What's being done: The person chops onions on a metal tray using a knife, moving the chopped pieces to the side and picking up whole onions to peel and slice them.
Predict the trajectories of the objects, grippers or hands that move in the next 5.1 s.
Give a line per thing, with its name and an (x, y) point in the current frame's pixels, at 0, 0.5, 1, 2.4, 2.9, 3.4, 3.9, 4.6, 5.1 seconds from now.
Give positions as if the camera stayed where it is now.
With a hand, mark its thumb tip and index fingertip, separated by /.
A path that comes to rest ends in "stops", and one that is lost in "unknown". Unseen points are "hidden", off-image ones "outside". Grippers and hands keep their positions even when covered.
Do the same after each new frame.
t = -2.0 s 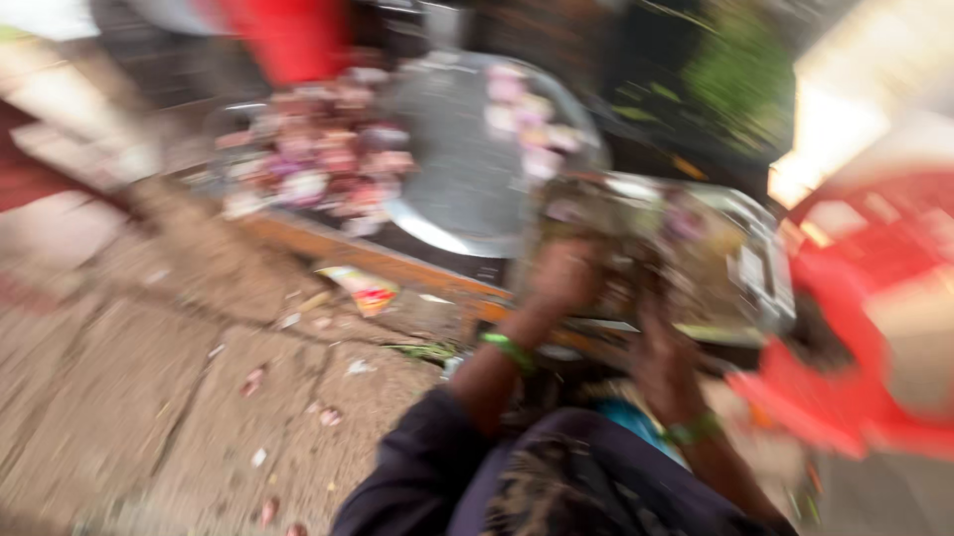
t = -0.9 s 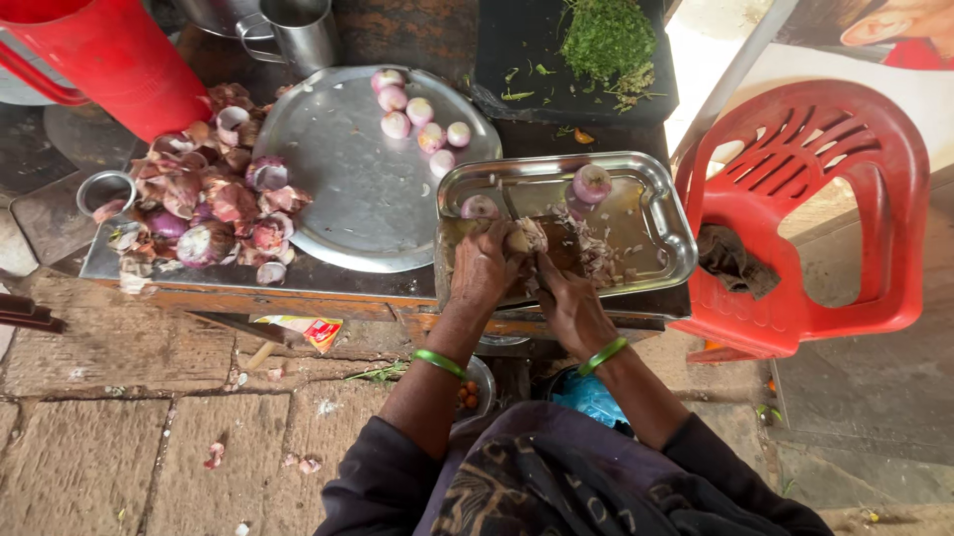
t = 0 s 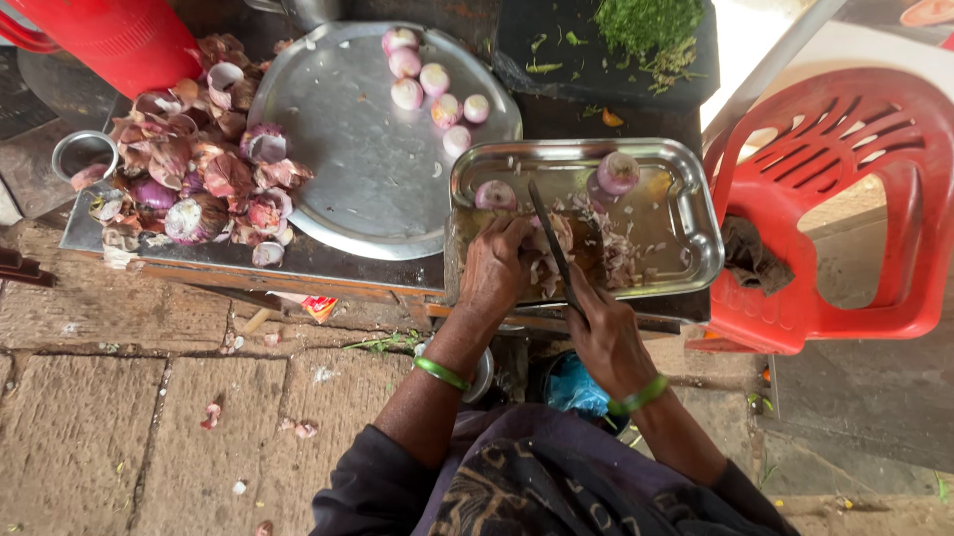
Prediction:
dark-handled kitchen knife: (553, 243) (547, 247) (541, 245) (554, 241) (550, 242) (589, 220) (590, 213) (592, 274) (586, 254)
partly cut red onion: (546, 238) (544, 242) (543, 244) (539, 243) (538, 241) (553, 245) (560, 244) (567, 248) (569, 249)
left hand: (533, 252)/(529, 227) (528, 250)/(529, 230) (525, 245)/(532, 227) (519, 245)/(526, 224) (523, 247)/(523, 228) (538, 256)/(542, 219) (556, 271)/(555, 220) (577, 274)/(567, 222) (572, 264)/(572, 220)
right hand: (566, 308)/(567, 258) (569, 308)/(572, 257) (564, 307)/(562, 258) (571, 302)/(572, 253) (561, 294)/(566, 245) (562, 285)/(613, 217) (568, 280)/(605, 215) (587, 327)/(612, 279) (581, 334)/(605, 284)

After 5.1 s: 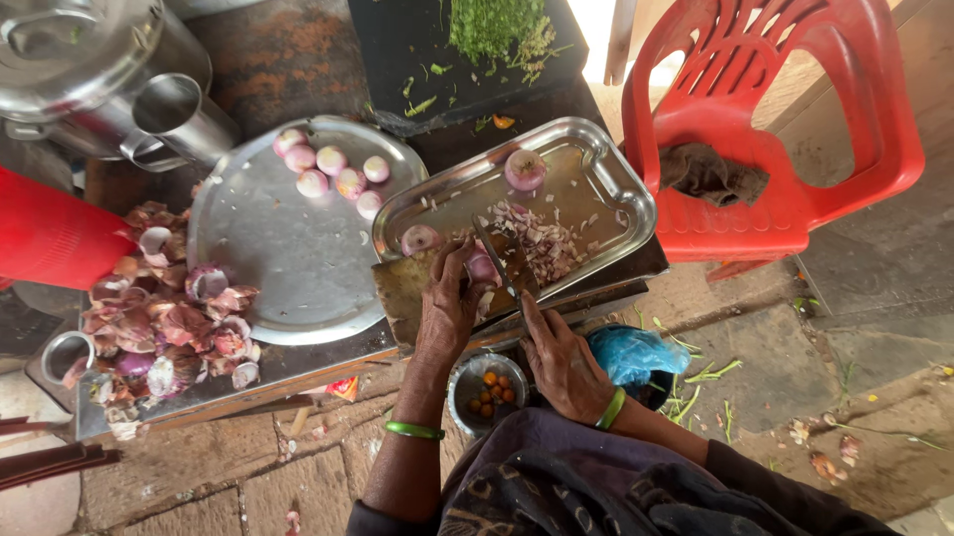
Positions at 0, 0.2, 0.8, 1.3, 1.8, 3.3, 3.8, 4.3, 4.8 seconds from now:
dark-handled kitchen knife: (499, 265) (499, 267) (498, 280) (497, 261) (486, 263) (493, 270) (485, 261) (502, 254) (520, 251)
right hand: (526, 342)/(526, 287) (523, 336)/(520, 283) (519, 329)/(505, 274) (533, 313)/(519, 264) (510, 324)/(507, 272) (514, 326)/(513, 277) (511, 325)/(503, 279) (523, 315)/(518, 266) (536, 306)/(534, 260)

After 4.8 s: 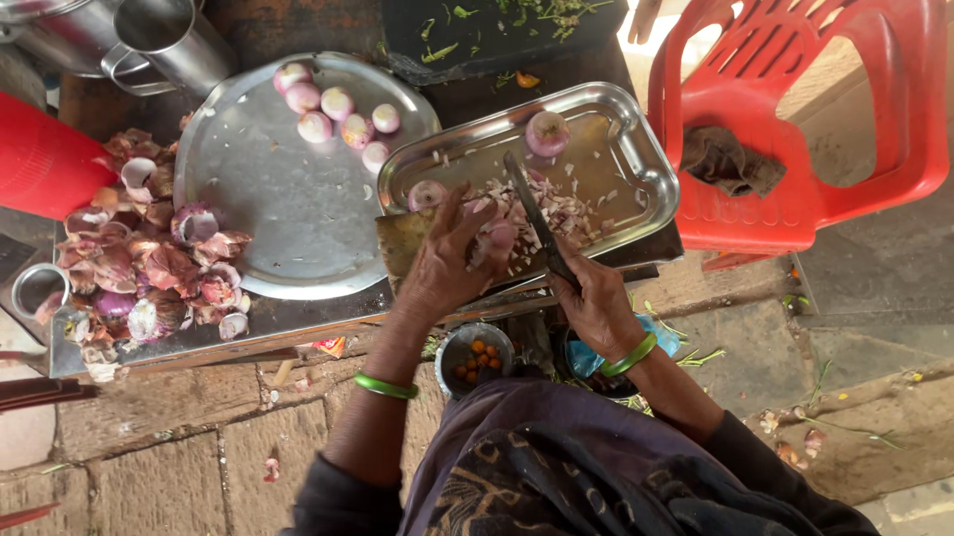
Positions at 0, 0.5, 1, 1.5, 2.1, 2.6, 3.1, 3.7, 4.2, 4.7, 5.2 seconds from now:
dark-handled kitchen knife: (540, 222) (527, 237) (529, 237) (515, 234) (514, 231) (507, 237) (508, 231) (504, 234) (513, 218) (497, 234) (494, 228)
left hand: (499, 261)/(493, 207) (506, 250)/(494, 209) (505, 251)/(500, 209) (497, 247)/(492, 208) (497, 242)/(483, 208) (493, 243)/(484, 213) (491, 239)/(481, 212) (488, 238)/(479, 217) stops
right hand: (550, 281)/(554, 233) (543, 305)/(550, 252) (545, 303)/(550, 252) (535, 289)/(535, 245) (533, 289)/(533, 247) (530, 285)/(526, 247) (529, 284)/(523, 239) (533, 282)/(526, 238) (532, 283)/(525, 242) (527, 282)/(519, 240) (532, 276)/(511, 237)

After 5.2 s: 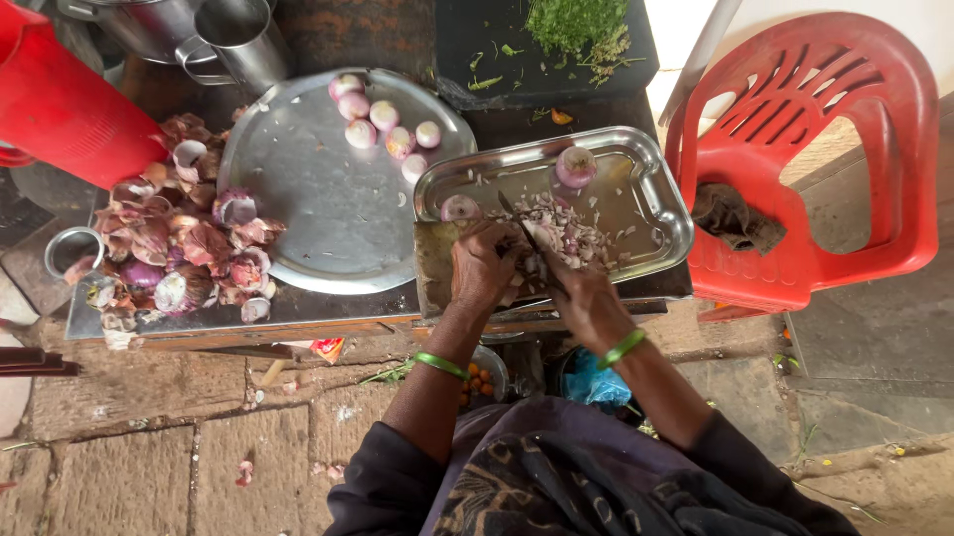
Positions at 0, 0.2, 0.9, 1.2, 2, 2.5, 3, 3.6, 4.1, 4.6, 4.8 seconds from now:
dark-handled kitchen knife: (531, 241) (533, 246) (542, 242) (565, 240) (535, 248) (536, 246) (522, 246) (523, 254) (571, 238) (543, 236) (530, 236)
left hand: (523, 248)/(517, 234) (522, 251)/(516, 237) (525, 250)/(516, 241) (543, 250)/(514, 233) (507, 240)/(515, 228) (501, 247)/(511, 235) (497, 250)/(505, 238) (504, 250)/(507, 244) (531, 237)/(524, 229) (518, 239)/(518, 227) (509, 237)/(512, 225)
right hand: (562, 290)/(546, 250) (557, 291)/(550, 247) (562, 292)/(565, 247) (574, 293)/(583, 245) (567, 296)/(551, 251) (561, 295)/(550, 252) (556, 298)/(540, 250) (557, 301)/(541, 250) (580, 278)/(581, 238) (564, 283)/(559, 238) (559, 287)/(551, 243)

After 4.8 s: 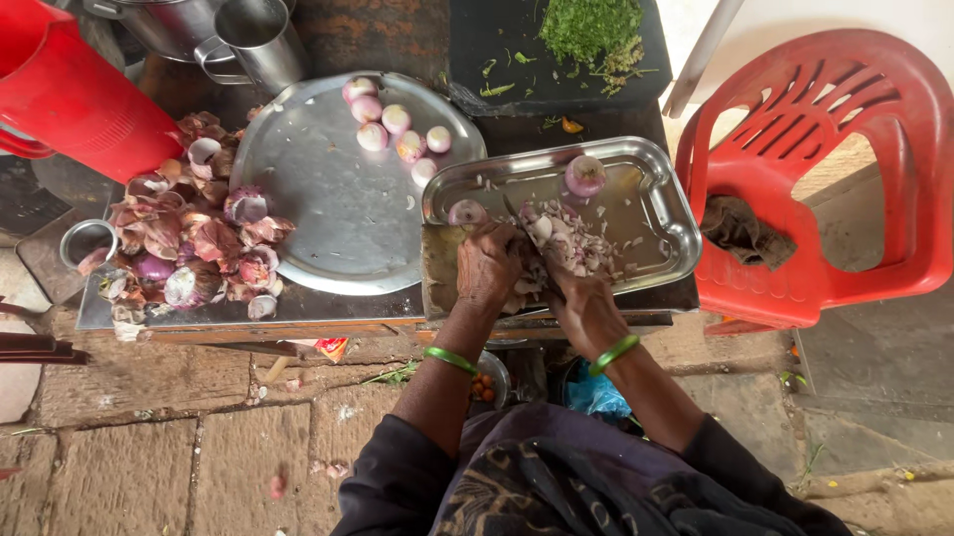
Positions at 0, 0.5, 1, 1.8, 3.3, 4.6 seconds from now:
dark-handled kitchen knife: (534, 244) (541, 251) (580, 252) (570, 272) (547, 277) (528, 270)
partly cut red onion: (525, 250) (519, 253) (522, 259) (528, 270) (523, 274) (514, 268)
left hand: (513, 244)/(516, 233) (516, 240)/(510, 225) (508, 228)/(514, 211) (533, 274)/(523, 260) (517, 265)/(515, 259) (512, 269)/(513, 265)
right hand: (561, 296)/(554, 252) (558, 303)/(556, 262) (592, 306)/(595, 262) (586, 335)/(590, 289) (559, 323)/(554, 279) (547, 319)/(543, 277)

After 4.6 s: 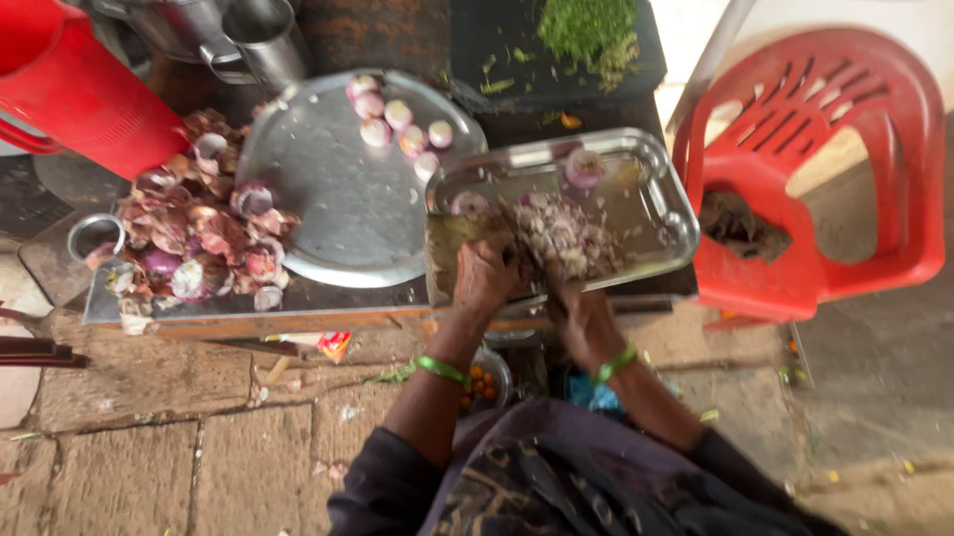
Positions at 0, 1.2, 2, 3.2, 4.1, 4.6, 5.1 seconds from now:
dark-handled kitchen knife: (529, 261) (536, 253) (568, 229) (692, 257) (563, 248) (530, 248) (528, 249)
whole peeled red onion: (583, 168) (583, 168) (583, 168) (564, 175) (529, 231) (516, 231) (520, 234)
pile of chopped onion: (565, 237) (565, 237) (595, 231) stops
left hand: (514, 260)/(514, 256) (517, 259)/(512, 251) (369, 285)/(364, 278) (578, 179)/(560, 146) (533, 257)/(518, 195) (522, 251)/(497, 213) (521, 256)/(495, 213)
right hand: (548, 308)/(544, 267) (548, 306)/(540, 266) (584, 286)/(587, 241) (689, 308)/(697, 276) (578, 308)/(585, 260) (551, 310)/(557, 265) (551, 305)/(545, 267)

